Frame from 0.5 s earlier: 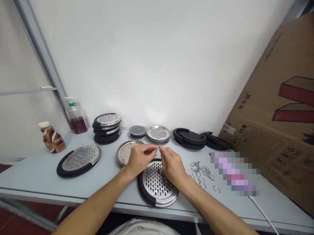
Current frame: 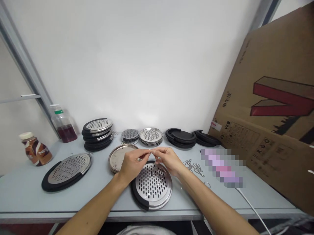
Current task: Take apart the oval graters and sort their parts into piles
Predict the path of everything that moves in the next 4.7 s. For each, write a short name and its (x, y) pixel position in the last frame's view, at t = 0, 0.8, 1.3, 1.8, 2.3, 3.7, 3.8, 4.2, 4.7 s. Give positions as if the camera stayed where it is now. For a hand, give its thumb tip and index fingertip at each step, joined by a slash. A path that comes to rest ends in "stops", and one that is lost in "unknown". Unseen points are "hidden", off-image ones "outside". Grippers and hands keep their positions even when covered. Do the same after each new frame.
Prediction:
steel grater with black holder: (67, 172) (67, 172) (69, 171) (68, 174) (67, 179) (138, 161) stops
small metal ring: (151, 152) (192, 166) hidden hidden hidden hidden hidden hidden hidden
left hand: (148, 154)/(152, 151) (184, 172)/(189, 172) (69, 184)/(71, 163) unknown
right hand: (151, 151)/(151, 154) (196, 161)/(192, 163) (182, 156)/(180, 156) (157, 152)/(153, 153) (145, 152)/(142, 148) (156, 150)/(150, 143) (154, 147)/(149, 144) (154, 147)/(155, 149) (154, 145)/(154, 146)

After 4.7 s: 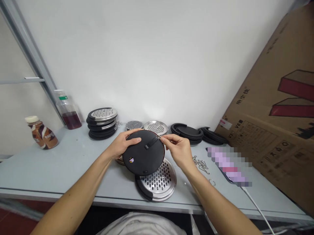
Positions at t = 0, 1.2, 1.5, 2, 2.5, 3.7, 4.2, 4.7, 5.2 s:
steel grater with black holder: (143, 152) (156, 172) stops
small metal ring: (158, 137) (187, 125) (173, 130) (156, 137) (154, 141) (152, 141) (154, 144) (155, 141) (162, 142)
thin metal pin: hidden (188, 127) (174, 133) (158, 137) (156, 141) (155, 140) (156, 141) (157, 141) (176, 136)
left hand: (143, 139)/(145, 131) (158, 193)/(172, 188) (163, 208)/(170, 174) (159, 144)/(158, 136) (155, 142)/(155, 143) (153, 140)/(149, 142) (153, 143)/(155, 142) (155, 144)/(154, 140) (162, 143)/(166, 141)
right hand: (162, 137)/(160, 139) (189, 125)/(187, 126) (174, 130)/(174, 130) (159, 137)/(157, 137) (156, 141)/(152, 138) (157, 143)/(151, 138) (158, 147)/(150, 139) (159, 146)/(153, 139) (180, 140)/(174, 139)

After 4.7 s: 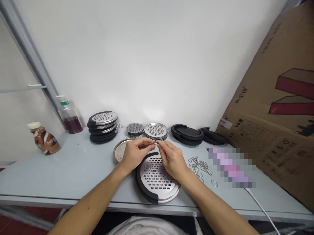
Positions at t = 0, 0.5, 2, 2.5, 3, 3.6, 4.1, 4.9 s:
steel grater with black holder: (103, 119) (103, 119) hidden (104, 115) (148, 135) (157, 140) (153, 139) (152, 134)
small metal ring: (156, 143) (162, 145) hidden hidden hidden hidden hidden hidden
thin metal pin: (158, 144) (176, 138) hidden hidden hidden hidden hidden (170, 126)
left hand: (155, 146)/(154, 143) (162, 145)/(166, 143) unknown
right hand: (159, 148)/(153, 141) (180, 142)/(174, 141) (157, 141)/(155, 143) (131, 140)/(135, 134) (158, 127)/(156, 126) (172, 126)/(171, 130) (165, 129)/(161, 125) (172, 131)/(169, 126)

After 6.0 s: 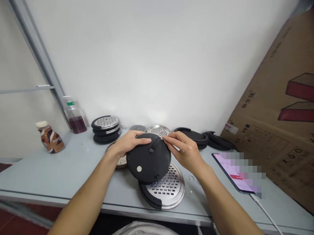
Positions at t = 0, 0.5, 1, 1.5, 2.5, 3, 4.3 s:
steel grater with black holder: (149, 158) (150, 162) (149, 161) (151, 162) (152, 159) (160, 151) (159, 179)
small metal ring: (161, 138) (162, 138) (160, 138) (162, 140) (161, 136) (175, 131) (158, 140)
left hand: (152, 141)/(152, 140) (152, 143)/(154, 142) (152, 142)/(155, 141) (153, 144)/(155, 142) (157, 142)/(158, 141) (167, 137)/(164, 136) (173, 154)/(173, 139)
right hand: (169, 142)/(161, 137) (167, 143)/(162, 137) (165, 143)/(158, 138) (167, 139)/(163, 140) (168, 138)/(161, 134) (180, 136)/(176, 130) (162, 141)/(161, 140)

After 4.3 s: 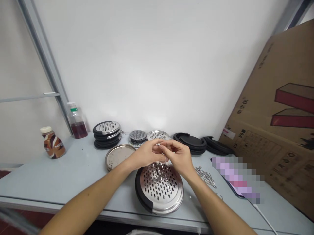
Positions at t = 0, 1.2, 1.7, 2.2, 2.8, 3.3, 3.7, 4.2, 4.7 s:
black plastic grater holder: (106, 129) (106, 129) (106, 129) (106, 129) (106, 129) (123, 130) (139, 130) (164, 131) (144, 132)
perforated steel grater lid: (108, 126) (108, 126) (108, 126) (108, 126) (108, 126) (125, 129) (141, 131) (166, 136) (189, 132)
small metal ring: (158, 145) (154, 150) (157, 148) (165, 152) (202, 173) hidden hidden hidden hidden
thin metal pin: (159, 145) (157, 150) (159, 146) (176, 137) hidden hidden hidden hidden hidden
left hand: (171, 159)/(171, 144) (154, 149)/(154, 153) (155, 150)/(157, 153) (165, 153)/(169, 153) (196, 170)/(200, 174) unknown
right hand: (161, 146)/(160, 145) (158, 151)/(156, 147) (162, 151)/(156, 145) (180, 141)/(176, 140) (207, 171)/(205, 170) (197, 165)/(196, 165) (175, 144)/(173, 144) (171, 132)/(170, 133) (192, 128)/(191, 127)

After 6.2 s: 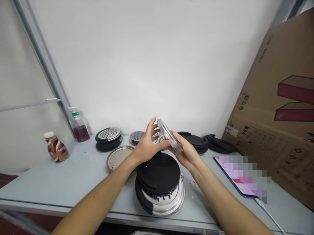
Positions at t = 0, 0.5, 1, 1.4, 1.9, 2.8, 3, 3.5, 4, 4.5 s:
perforated steel grater lid: (169, 135) (187, 132) (189, 131) (192, 132) (180, 135) (172, 138) (174, 138) (168, 139) (159, 136) (159, 136)
shallow steel tray: (167, 137) (185, 131) (189, 130) (192, 131) (158, 122) (122, 156) stops
small perforated metal disc: hidden hidden hidden hidden (177, 134) (169, 138) (173, 138) (150, 124) (137, 134) (137, 134)
left hand: (171, 141)/(157, 118) (192, 145)/(193, 125) (195, 149)/(192, 121) (196, 148)/(197, 123) (148, 111)/(160, 115) (164, 144)/(162, 131) (181, 147)/(176, 131) (146, 118)/(145, 125) unknown
right hand: (173, 133)/(171, 131) (203, 123)/(190, 123) (203, 123)/(192, 122) (207, 126)/(194, 122) (198, 125)/(179, 124) (188, 129)/(173, 128) (186, 129)/(173, 128) (178, 136)/(176, 135) (162, 139)/(166, 139) (172, 149)/(168, 148)

